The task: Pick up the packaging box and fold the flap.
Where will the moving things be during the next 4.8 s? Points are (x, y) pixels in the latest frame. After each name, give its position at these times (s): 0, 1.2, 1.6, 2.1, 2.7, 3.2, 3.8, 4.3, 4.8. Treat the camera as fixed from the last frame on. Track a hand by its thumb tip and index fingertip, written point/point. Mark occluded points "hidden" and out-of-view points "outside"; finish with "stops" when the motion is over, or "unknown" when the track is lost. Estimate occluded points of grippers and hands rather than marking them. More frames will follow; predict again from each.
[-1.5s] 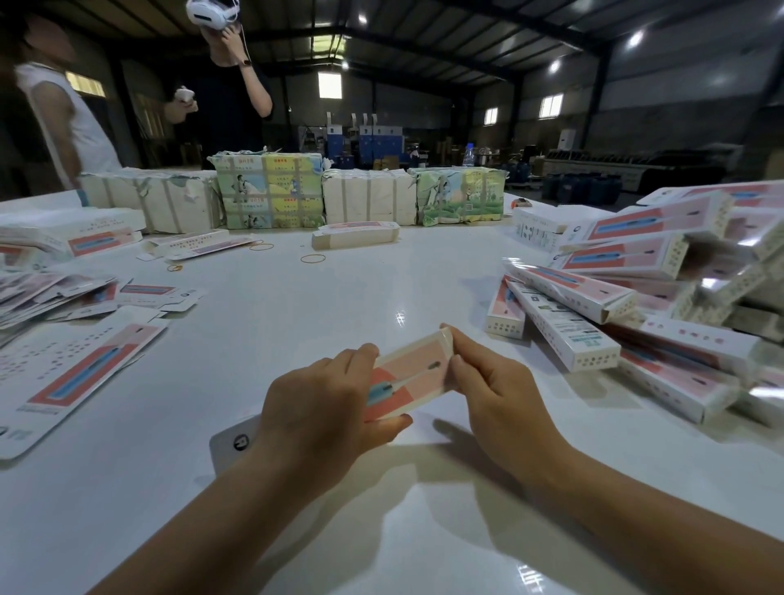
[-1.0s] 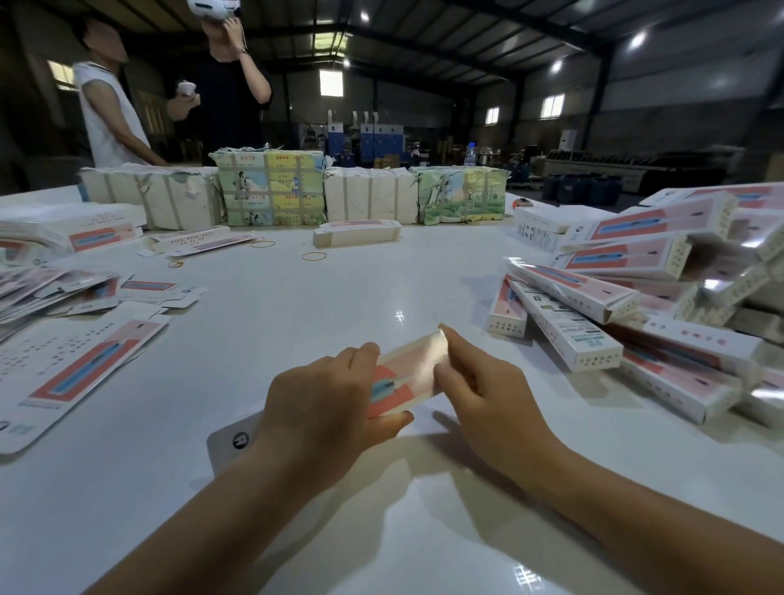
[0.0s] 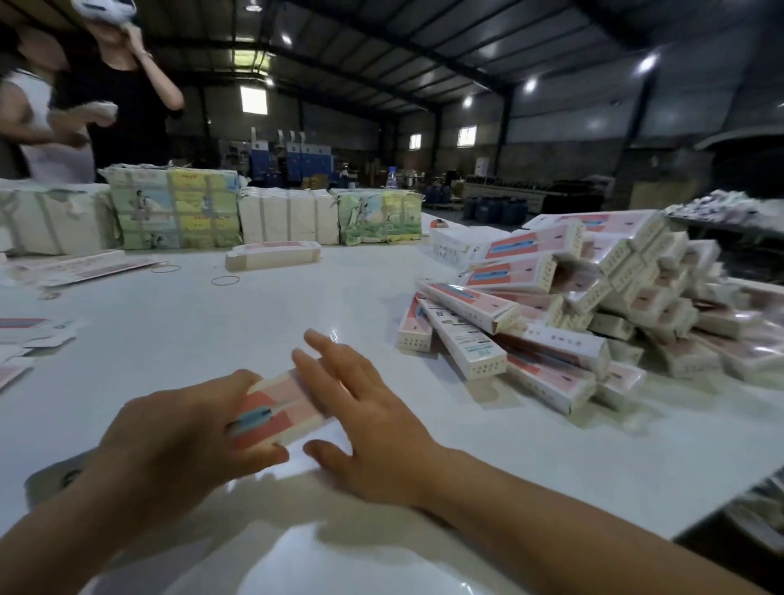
pink and white toothbrush box: (220, 432) (481, 286) stops
pink and white toothbrush box: (10, 372) (10, 372) (10, 372) outside outside (241, 406) (171, 429) (193, 434) (166, 432)
left hand: (281, 456)/(264, 392) (262, 419)/(264, 399) (208, 388)/(209, 380) outside outside (278, 428)/(292, 384) (303, 432)/(258, 355) (305, 452)/(264, 387) (282, 444)/(259, 393)
right hand: (302, 440)/(290, 345) (355, 353)/(344, 341) (363, 429)/(349, 420) (359, 421)/(343, 410) (338, 404)/(329, 401) (358, 369)/(350, 383) (323, 385)/(309, 358) (308, 414)/(294, 407) (319, 396)/(314, 383)

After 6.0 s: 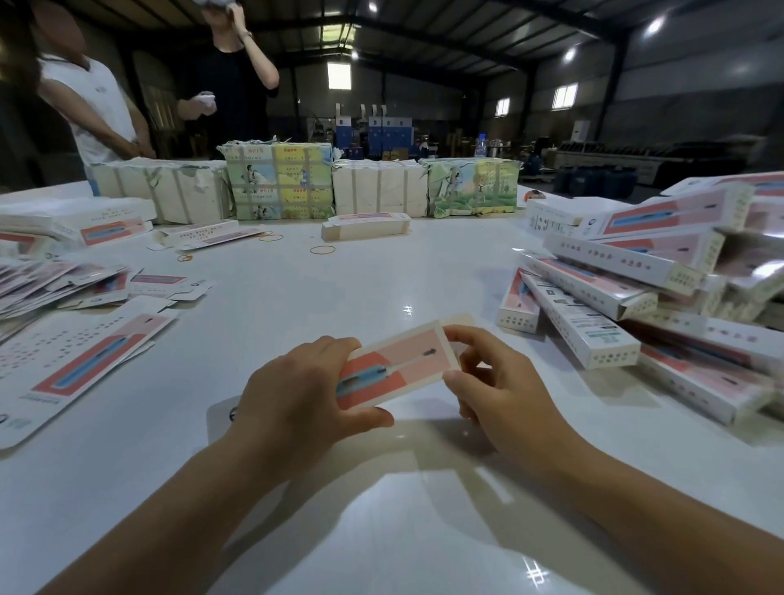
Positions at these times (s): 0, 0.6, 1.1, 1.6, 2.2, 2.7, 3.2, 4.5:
pink and white toothbrush box: (347, 385) (350, 382) (353, 393) (352, 386) (353, 385) (350, 386) (343, 386) (635, 228)
left hand: (397, 417)/(368, 344) (404, 407)/(379, 345) (408, 418)/(379, 345) (397, 415)/(364, 344) (388, 426)/(360, 353) (387, 427)/(357, 356) (388, 417)/(362, 347) (364, 397)/(359, 385)
right hand: (444, 369)/(429, 330) (454, 349)/(453, 311) (443, 353)/(432, 312) (450, 335)/(442, 313) (459, 338)/(423, 328) (440, 364)/(421, 356) (434, 365)/(427, 307) (657, 217)/(663, 213)

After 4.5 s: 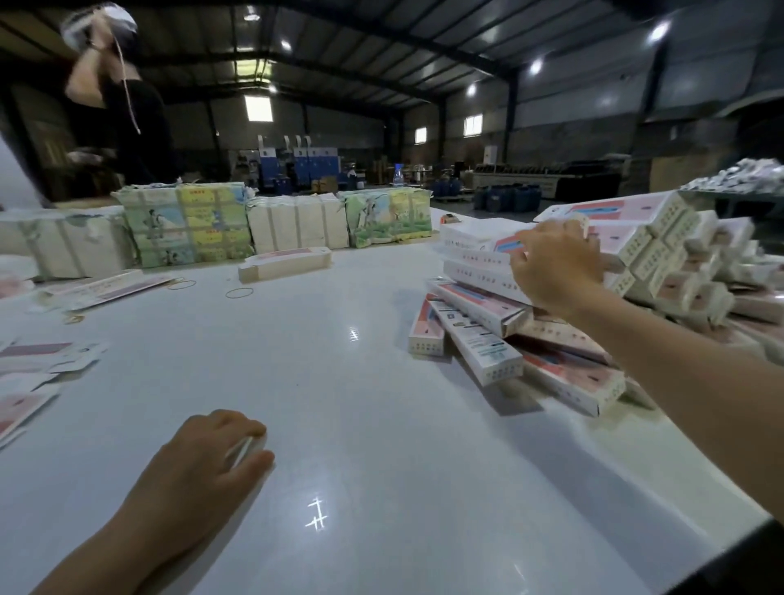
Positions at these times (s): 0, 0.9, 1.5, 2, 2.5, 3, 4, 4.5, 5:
pink and white toothbrush box: (18, 409) (18, 409) outside (284, 439) (275, 433) (249, 440) (250, 440) (244, 438) (255, 450)
left hand: (270, 452)/(269, 437) (95, 391)/(87, 387) outside (261, 482)/(285, 427) (330, 456)/(289, 373) (302, 470)/(251, 395) (302, 462)/(278, 399) (286, 452)/(269, 395) (308, 469)/(281, 410)
right hand: (521, 245)/(528, 239) (345, 430)/(335, 424) (332, 425)/(322, 418) (353, 384)/(343, 419) (359, 370)/(374, 324) (328, 402)/(314, 379) (327, 414)/(318, 416) (333, 396)/(320, 371) (336, 398)/(333, 361)

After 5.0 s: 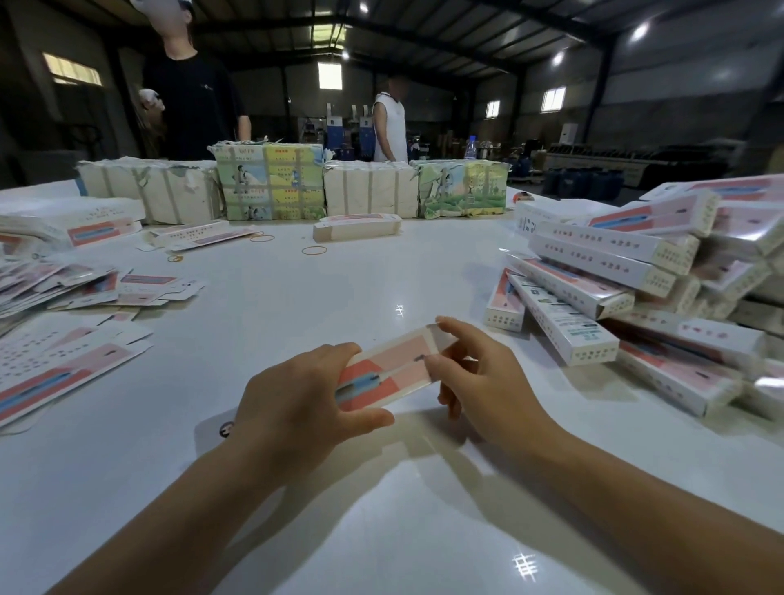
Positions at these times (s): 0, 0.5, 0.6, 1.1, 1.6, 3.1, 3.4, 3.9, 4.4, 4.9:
pink and white toothbrush box: (337, 393) (339, 395) (341, 393) (343, 397) (342, 391) (352, 394) (534, 196) (624, 221) (612, 216) (612, 216)
pink and white toothbrush box: (37, 378) (37, 378) (37, 378) (37, 378) (37, 378) (37, 378) (37, 378) (37, 378) (37, 378) outside
left hand: (397, 413)/(369, 357) (404, 403)/(369, 355) (403, 402)/(370, 356) (409, 402)/(372, 346) (409, 396)/(369, 329) (388, 402)/(368, 348) (374, 400)/(374, 389) (369, 407)/(379, 395) (374, 394)/(379, 382) (118, 364)/(102, 351)
right hand: (425, 352)/(424, 317) (423, 349)/(427, 313) (427, 347)/(480, 280) (428, 343)/(419, 346) (438, 341)/(426, 321) (412, 404)/(389, 340) (553, 214)/(567, 197) (654, 208)/(664, 198) (422, 371)/(412, 367) (429, 392)/(416, 383)

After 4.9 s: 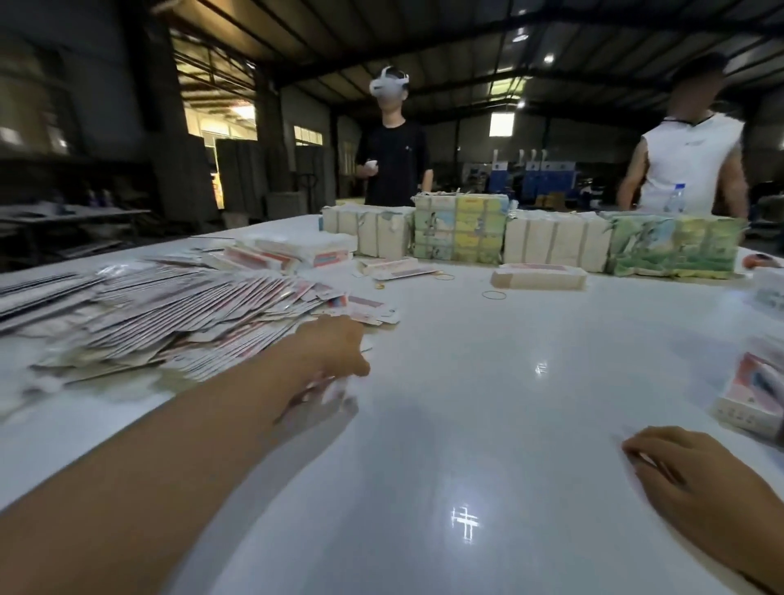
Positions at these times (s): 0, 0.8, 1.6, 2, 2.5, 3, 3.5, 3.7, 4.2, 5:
pink and white toothbrush box: (300, 374) (564, 402) (648, 444) (659, 452) (628, 444) (625, 438) (603, 448) (600, 448) (593, 447) (590, 448)
left hand: (364, 367)/(352, 355) (527, 409)/(555, 365) (631, 463)/(572, 369) (636, 473)/(586, 382) (628, 476)/(583, 415) (624, 462)/(576, 414) (619, 477)/(582, 419) (621, 474)/(582, 412) (637, 472)/(586, 418) (635, 469)/(586, 413)
right hand: (641, 477)/(623, 461) (681, 396)/(647, 418) (659, 424)/(637, 396) (646, 442)/(619, 431) (643, 442)/(637, 440) (674, 416)/(659, 399) (664, 430)/(682, 376) (665, 431)/(647, 414) (666, 421)/(733, 384) (675, 419)/(658, 410)

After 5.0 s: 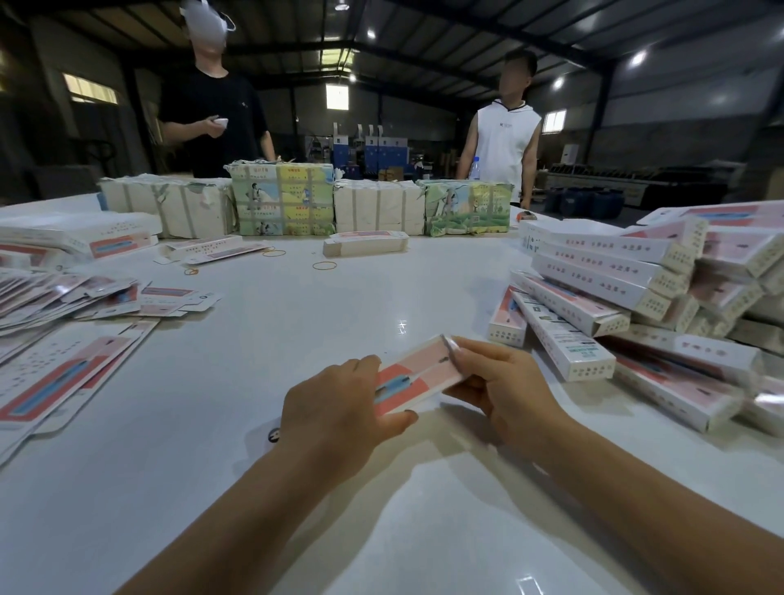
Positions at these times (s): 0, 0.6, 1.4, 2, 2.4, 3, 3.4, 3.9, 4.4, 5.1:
pink and white toothbrush box: (365, 396) (367, 396) (358, 407) (628, 169) (627, 227) (619, 234) stops
pink and white toothbrush box: (39, 380) (39, 380) (39, 380) (39, 380) (39, 380) (39, 380) (17, 382) (25, 382) (364, 385) (352, 390)
left hand: (420, 402)/(384, 362) (420, 403)/(385, 365) (396, 441)/(386, 386) (378, 405)/(393, 374) (379, 409)/(384, 400) (374, 394)/(377, 392) (168, 340)/(156, 341) (88, 365)/(100, 363) (372, 398)/(383, 384) (402, 399)/(354, 328)
right hand: (451, 349)/(437, 345) (455, 358)/(426, 362) (412, 423)/(390, 358) (662, 180)/(666, 173) (662, 200)/(655, 199) (404, 392)/(395, 387) (404, 397)/(395, 383) (406, 402)/(397, 392) (449, 339)/(438, 354) (419, 359)/(412, 333)

